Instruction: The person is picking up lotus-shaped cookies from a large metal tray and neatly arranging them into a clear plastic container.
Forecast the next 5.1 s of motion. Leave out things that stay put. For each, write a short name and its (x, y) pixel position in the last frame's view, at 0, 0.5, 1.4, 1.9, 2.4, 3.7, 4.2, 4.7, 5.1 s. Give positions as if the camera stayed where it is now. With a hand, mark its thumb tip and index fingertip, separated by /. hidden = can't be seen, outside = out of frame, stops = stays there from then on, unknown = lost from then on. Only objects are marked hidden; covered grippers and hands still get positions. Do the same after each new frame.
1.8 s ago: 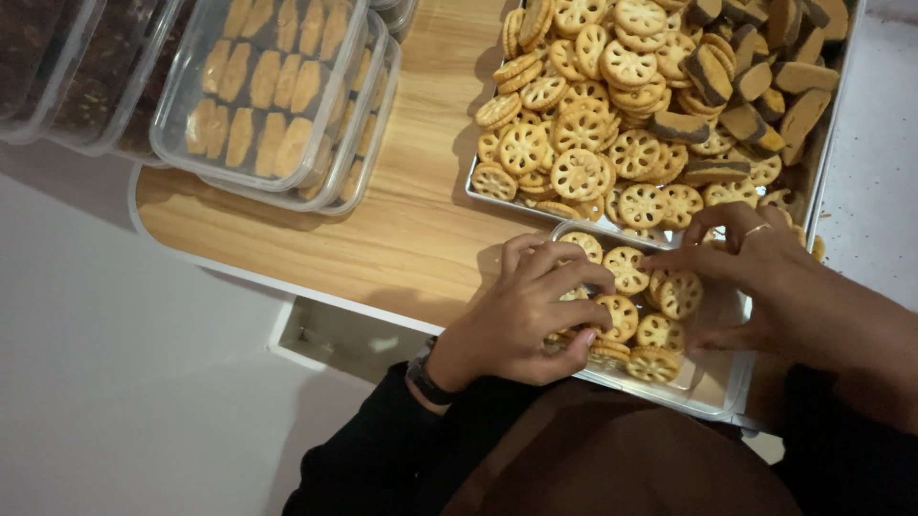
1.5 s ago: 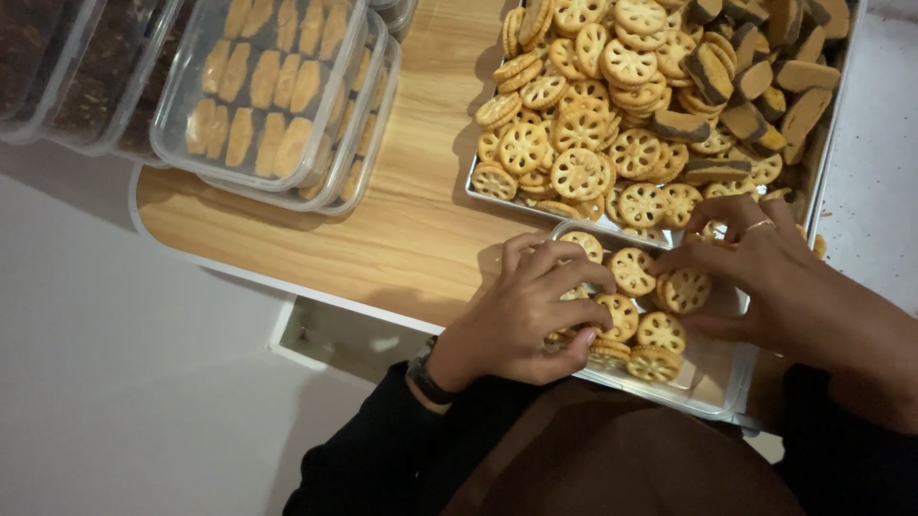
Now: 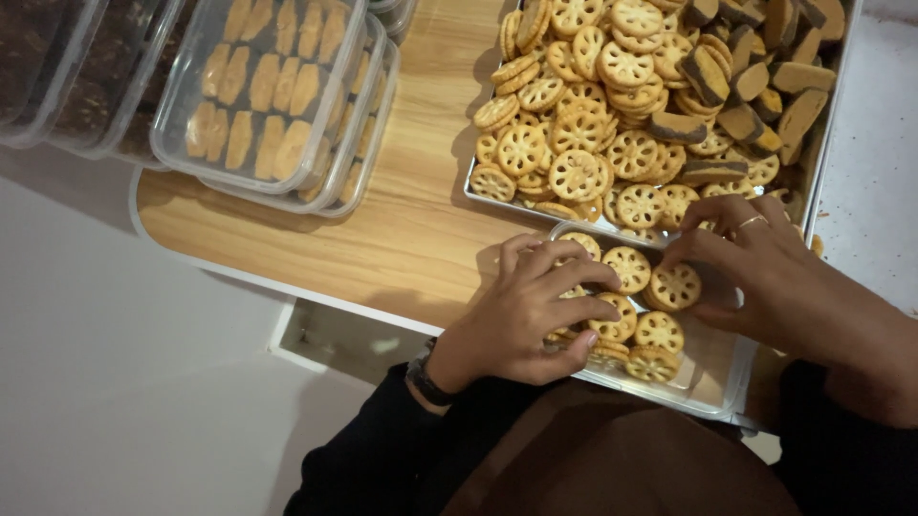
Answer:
lotus-shaped sandwich cookie: (678, 206) (678, 206) (678, 206) (666, 215) (661, 215) (690, 239) (665, 330) (665, 341) (663, 346)
right hand: (687, 313)/(661, 270) (695, 330)/(678, 261) (698, 223)/(687, 184) (680, 239)/(697, 212) (670, 232)/(682, 204) (709, 255)/(705, 215) (696, 348)/(692, 321) (688, 356)/(688, 333) (680, 357)/(685, 339)

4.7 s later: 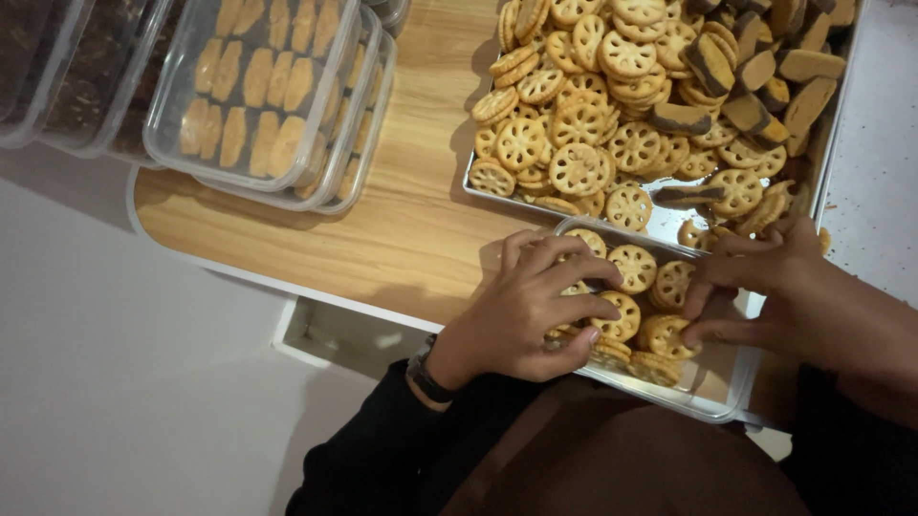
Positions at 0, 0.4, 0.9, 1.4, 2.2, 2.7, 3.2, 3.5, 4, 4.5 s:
lotus-shaped sandwich cookie: (734, 192) (734, 192) (734, 192) (734, 192) (734, 192) (734, 192) (734, 192) (721, 196) (759, 198) (790, 197)
left hand: (592, 329)/(608, 319) (590, 330)/(607, 319) (591, 329)/(608, 320) (591, 329)/(608, 320) (591, 329)/(608, 319) (592, 329)/(609, 320) (594, 329)/(608, 320) (592, 330)/(606, 321) (590, 335)/(614, 329) (718, 240)/(744, 176)
right hand: (693, 350)/(693, 327) (685, 351)/(690, 333) (710, 392)/(702, 388) (701, 392)/(691, 386) (702, 387)/(692, 386) (752, 295)/(737, 274) (759, 195)/(780, 172) (735, 198)/(756, 168) (773, 204)/(779, 173) (772, 222)/(787, 182)

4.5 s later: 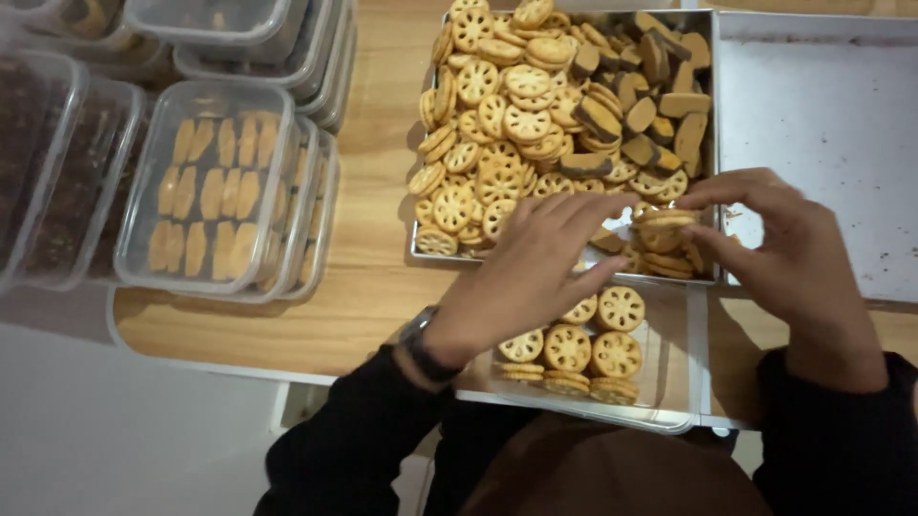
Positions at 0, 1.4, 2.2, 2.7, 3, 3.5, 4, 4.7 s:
lotus-shaped sandwich cookie: (666, 224) (688, 308) (706, 297) stops
lotus-shaped sandwich cookie: hidden hidden hidden hidden (674, 222) (669, 218) (704, 350) (685, 329)
left hand: (627, 266)/(637, 208) (650, 334)/(660, 298) (667, 338)/(685, 293) (664, 353)/(664, 335) (660, 343)/(660, 323) (654, 345)/(667, 327) (653, 344)/(676, 327) (672, 307)/(655, 284)
right hand: (681, 239)/(683, 203) (684, 330)/(667, 306) (698, 281)/(686, 250) (669, 276)/(653, 250) (657, 273)/(653, 258) (656, 269)/(647, 232) (718, 364)/(695, 328) (668, 345)/(678, 309)

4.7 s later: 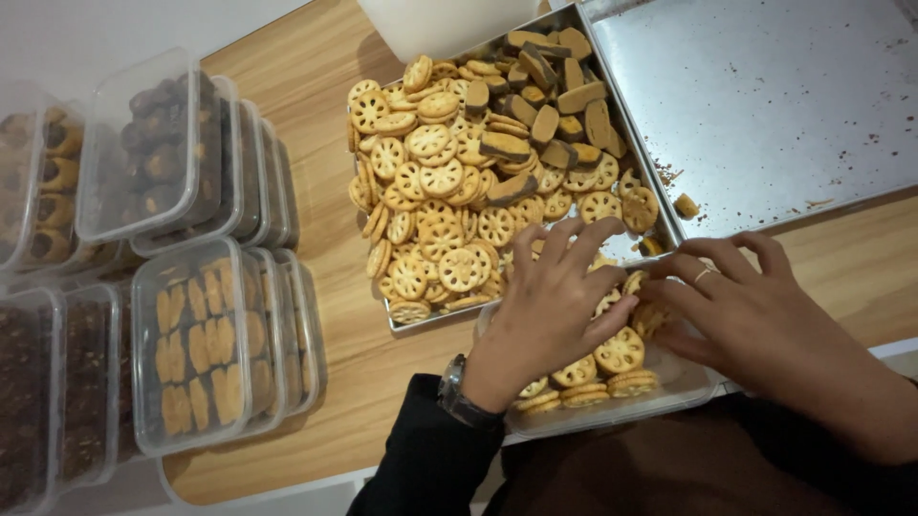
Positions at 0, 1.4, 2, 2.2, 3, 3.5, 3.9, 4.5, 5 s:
left hand: (633, 296)/(612, 277) (647, 336)/(663, 290) (639, 332)/(644, 276) (638, 321)/(645, 269) (640, 320)/(645, 275) (637, 323)/(644, 295) (540, 222)/(553, 203) (416, 206)/(434, 181) (420, 209)/(438, 190)
right hand: (657, 326)/(649, 289) (662, 333)/(669, 265) (658, 317)/(686, 281) (662, 318)/(658, 267) (664, 325)/(678, 275) (695, 286)/(706, 239) (641, 213)/(630, 190) (569, 224)/(545, 200) (539, 217)/(516, 192)

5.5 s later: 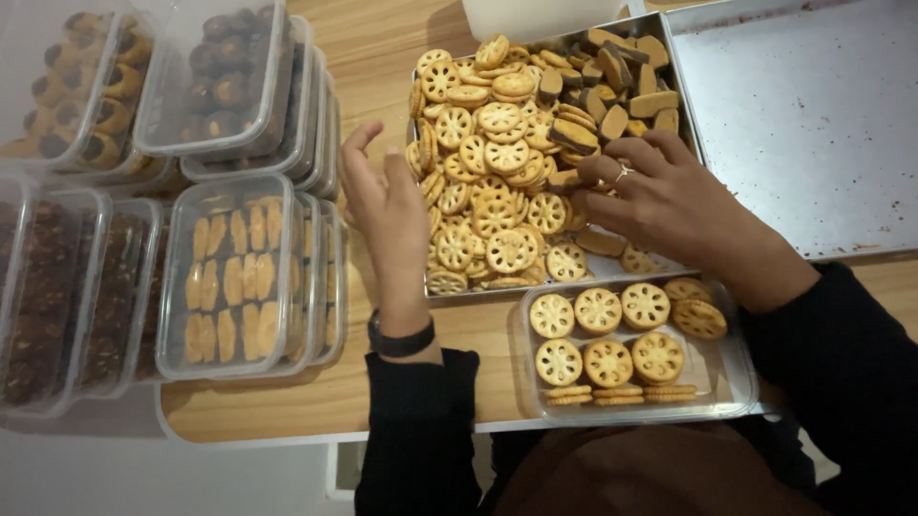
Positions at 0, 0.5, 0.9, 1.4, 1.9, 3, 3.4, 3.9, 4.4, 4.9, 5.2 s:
lotus-shaped sandwich cookie: hidden hidden (598, 229) (678, 245) (716, 332) (703, 336) stops
lotus-shaped sandwich cookie: (495, 214) (495, 214) (495, 214) (495, 214) (495, 214) (495, 214) (495, 212) (494, 211) (526, 220) (689, 317) (719, 332)
left hand: (391, 155)/(384, 129) (390, 144)/(394, 139) (408, 143)/(405, 134) (411, 145)/(396, 117) (416, 151)/(412, 117) (419, 151)/(422, 123) (534, 207)/(537, 187) (503, 217)/(492, 188) (539, 236)/(526, 213) (677, 332)/(683, 299) (703, 348)/(715, 314)
right hand: (594, 207)/(576, 197) (585, 218)/(592, 209) (598, 228)/(605, 213) (689, 262)/(669, 230) (750, 352)/(730, 311) (727, 357)/(724, 308) (755, 333)/(758, 282) (740, 337)/(736, 297) (724, 338)/(719, 301) (695, 344)/(702, 306) (729, 354)/(728, 319)

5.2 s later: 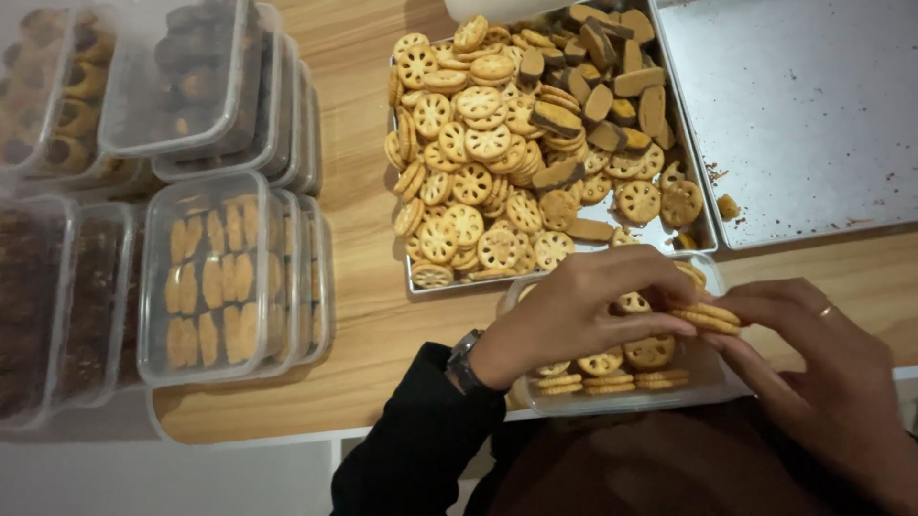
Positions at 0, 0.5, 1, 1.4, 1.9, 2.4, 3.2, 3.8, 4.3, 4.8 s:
lotus-shaped sandwich cookie: (704, 317) (703, 346) (694, 355) (697, 355) (697, 355) (698, 370) stops
left hand: (685, 334)/(698, 299) (677, 339)/(692, 318) (676, 401)/(710, 319) (685, 379)/(713, 318) (682, 355)/(701, 309) (653, 296)/(676, 252) (716, 441)/(745, 336) (681, 385)/(686, 310) (628, 380)/(623, 298) (550, 321)/(534, 242)
right hand: (716, 338)/(715, 302) (712, 373)/(710, 329) (713, 363)/(717, 348) (716, 359)/(717, 348) (703, 371)/(724, 348) (741, 352)/(740, 320) outside outside outside outside

